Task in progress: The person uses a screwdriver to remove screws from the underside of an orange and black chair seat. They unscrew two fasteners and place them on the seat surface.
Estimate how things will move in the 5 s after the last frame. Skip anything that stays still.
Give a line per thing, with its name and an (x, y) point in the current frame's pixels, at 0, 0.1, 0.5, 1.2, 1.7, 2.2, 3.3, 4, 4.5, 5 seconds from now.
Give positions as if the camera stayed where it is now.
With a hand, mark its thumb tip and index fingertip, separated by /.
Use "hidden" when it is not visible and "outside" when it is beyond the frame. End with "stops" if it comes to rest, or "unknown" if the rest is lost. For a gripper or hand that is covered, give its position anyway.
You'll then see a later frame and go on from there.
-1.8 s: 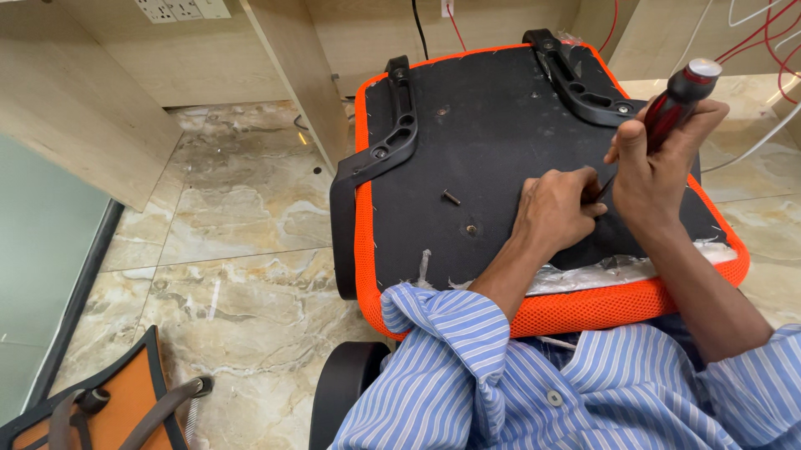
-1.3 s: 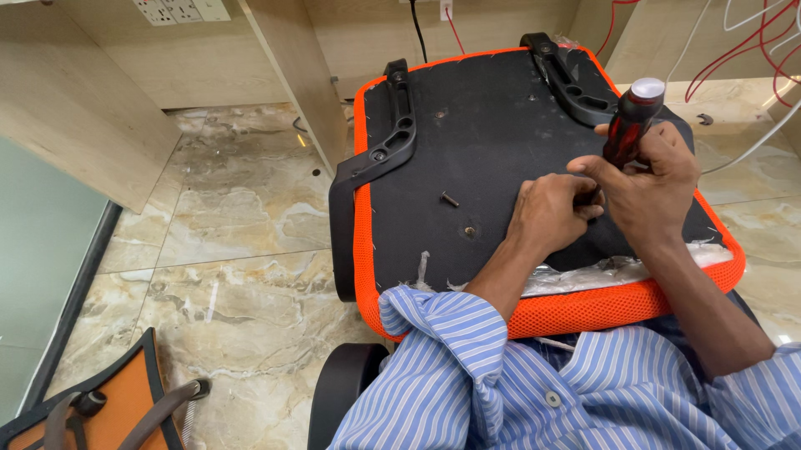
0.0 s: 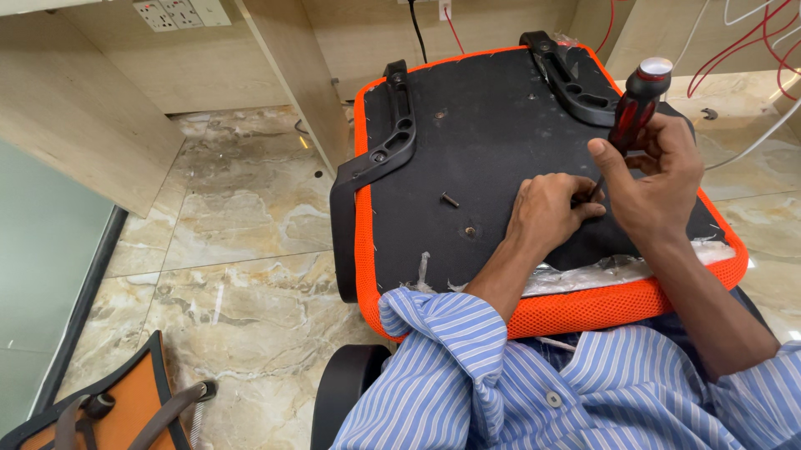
red and black screwdriver: (631, 120) (634, 120) (649, 120) (653, 112) (658, 119) (644, 110) (644, 109) (664, 119) (633, 116) (634, 118)
right hand: (594, 140)/(626, 127) (605, 136)/(633, 113) (602, 137)/(650, 110) (646, 133)/(664, 94) (618, 140)/(667, 93) (631, 132)/(665, 91) (622, 133)/(659, 83) (622, 129)/(656, 96) (640, 136)/(650, 99) (602, 145)/(650, 92)

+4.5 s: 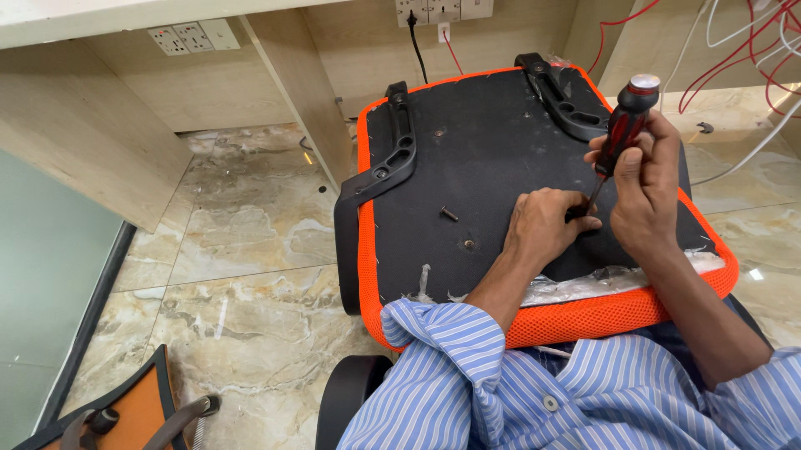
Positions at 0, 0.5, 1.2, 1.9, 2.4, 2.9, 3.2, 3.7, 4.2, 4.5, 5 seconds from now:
red and black screwdriver: (622, 132) (623, 135) (625, 129) (639, 130) (626, 130) (635, 135) (629, 132) (635, 128) stops
right hand: (629, 152)/(638, 117) (593, 161)/(638, 110) (614, 160)/(635, 116) (594, 163)/(646, 110) (594, 162)/(641, 110) (592, 160)/(643, 119) (614, 157)/(636, 114) (608, 150)/(636, 124) (593, 155)/(634, 114) (626, 154)/(639, 117) (614, 156)/(638, 118)

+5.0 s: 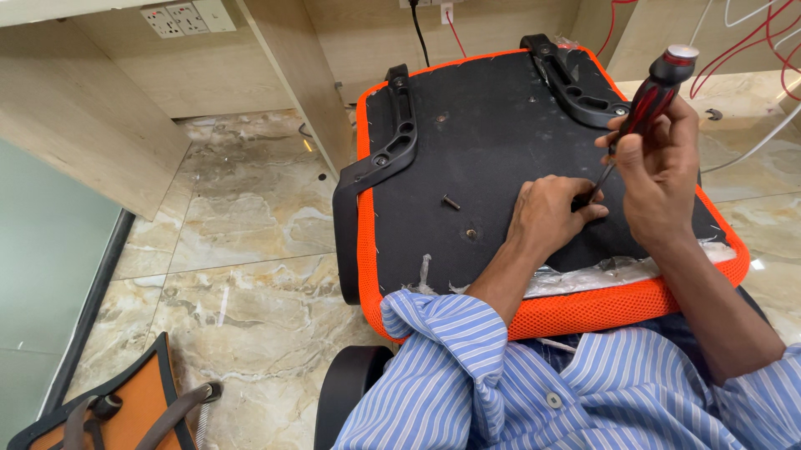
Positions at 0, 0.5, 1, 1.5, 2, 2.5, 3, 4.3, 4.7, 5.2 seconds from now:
right hand: (624, 140)/(650, 99) (632, 133)/(650, 106) (622, 133)/(653, 111) (603, 145)/(638, 100) (606, 135)/(643, 114) (607, 137)/(642, 113) (605, 142)/(643, 117) (642, 137)/(642, 114) (629, 131)/(648, 102) (634, 129)/(642, 111)

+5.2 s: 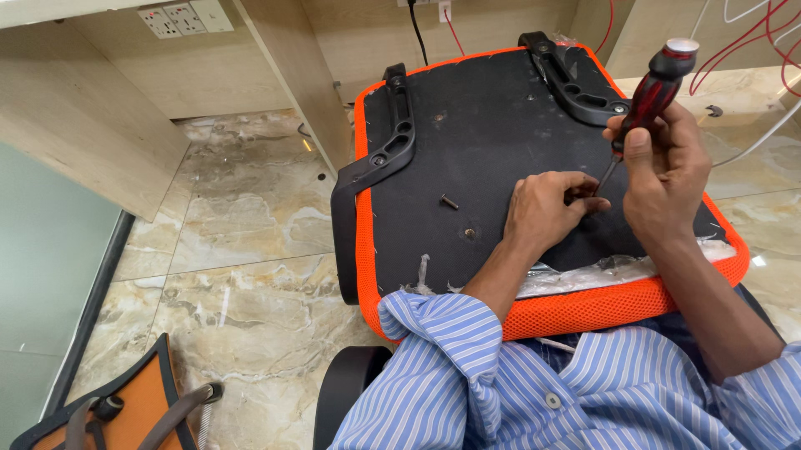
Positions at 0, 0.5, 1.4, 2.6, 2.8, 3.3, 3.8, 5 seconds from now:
red and black screwdriver: (648, 104) (656, 104) (645, 102) (664, 105) (655, 100) (653, 99) (662, 100) (662, 105)
right hand: (632, 126)/(640, 108) (640, 134)/(653, 107) (628, 136)/(650, 105) (616, 124)/(650, 107) (636, 134)/(656, 103) (635, 131)/(646, 105) (643, 131)/(651, 108) (630, 131)/(643, 109)

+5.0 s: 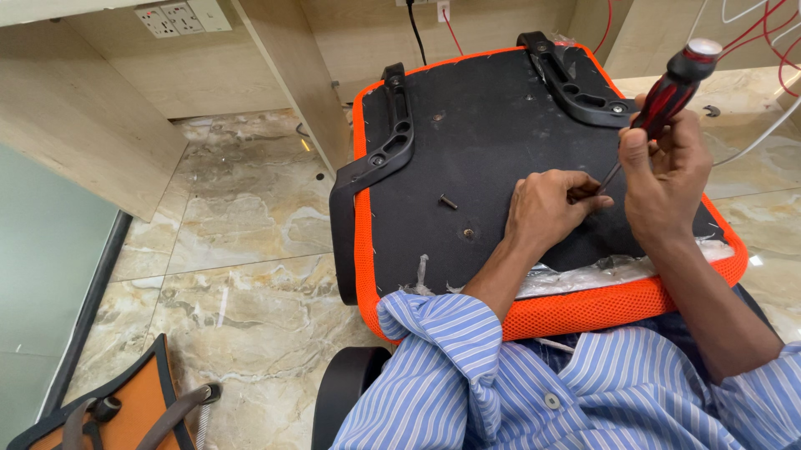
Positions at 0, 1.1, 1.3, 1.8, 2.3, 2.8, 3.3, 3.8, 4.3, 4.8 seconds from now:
red and black screwdriver: (662, 105) (643, 106) (643, 98) (637, 98) (650, 98) (651, 96) (656, 96) (658, 96) (649, 95) (650, 94)
right hand: (630, 131)/(643, 109) (600, 146)/(630, 122) (616, 128)/(640, 100) (615, 127)/(635, 106) (621, 128)/(645, 105) (628, 127)/(646, 103) (634, 134)/(648, 108) (639, 133)/(656, 106) (635, 129)/(652, 102) (631, 133)/(652, 102)

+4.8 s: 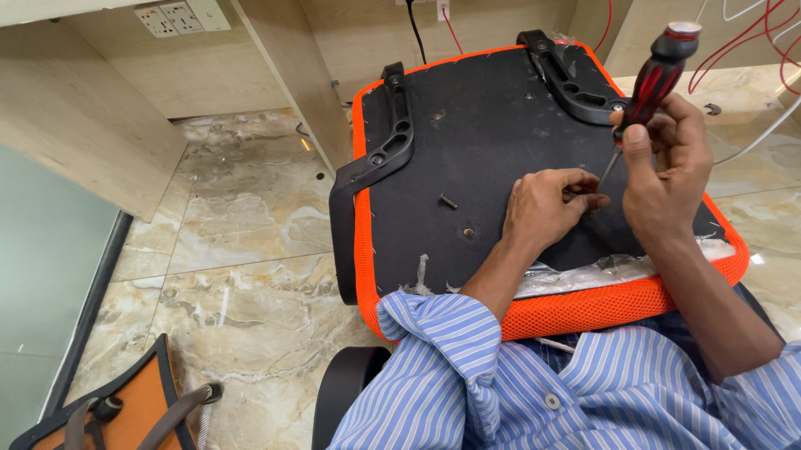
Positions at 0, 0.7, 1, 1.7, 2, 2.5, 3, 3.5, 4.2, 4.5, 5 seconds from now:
right hand: (630, 132)/(652, 101) (633, 131)/(647, 105) (623, 128)/(649, 105) (624, 128)/(646, 104) (619, 133)/(643, 108) (638, 123)/(646, 98) (645, 126)/(651, 101) (651, 127)/(667, 93) (626, 129)/(667, 91) (637, 131)/(656, 101) (624, 128)/(655, 103)

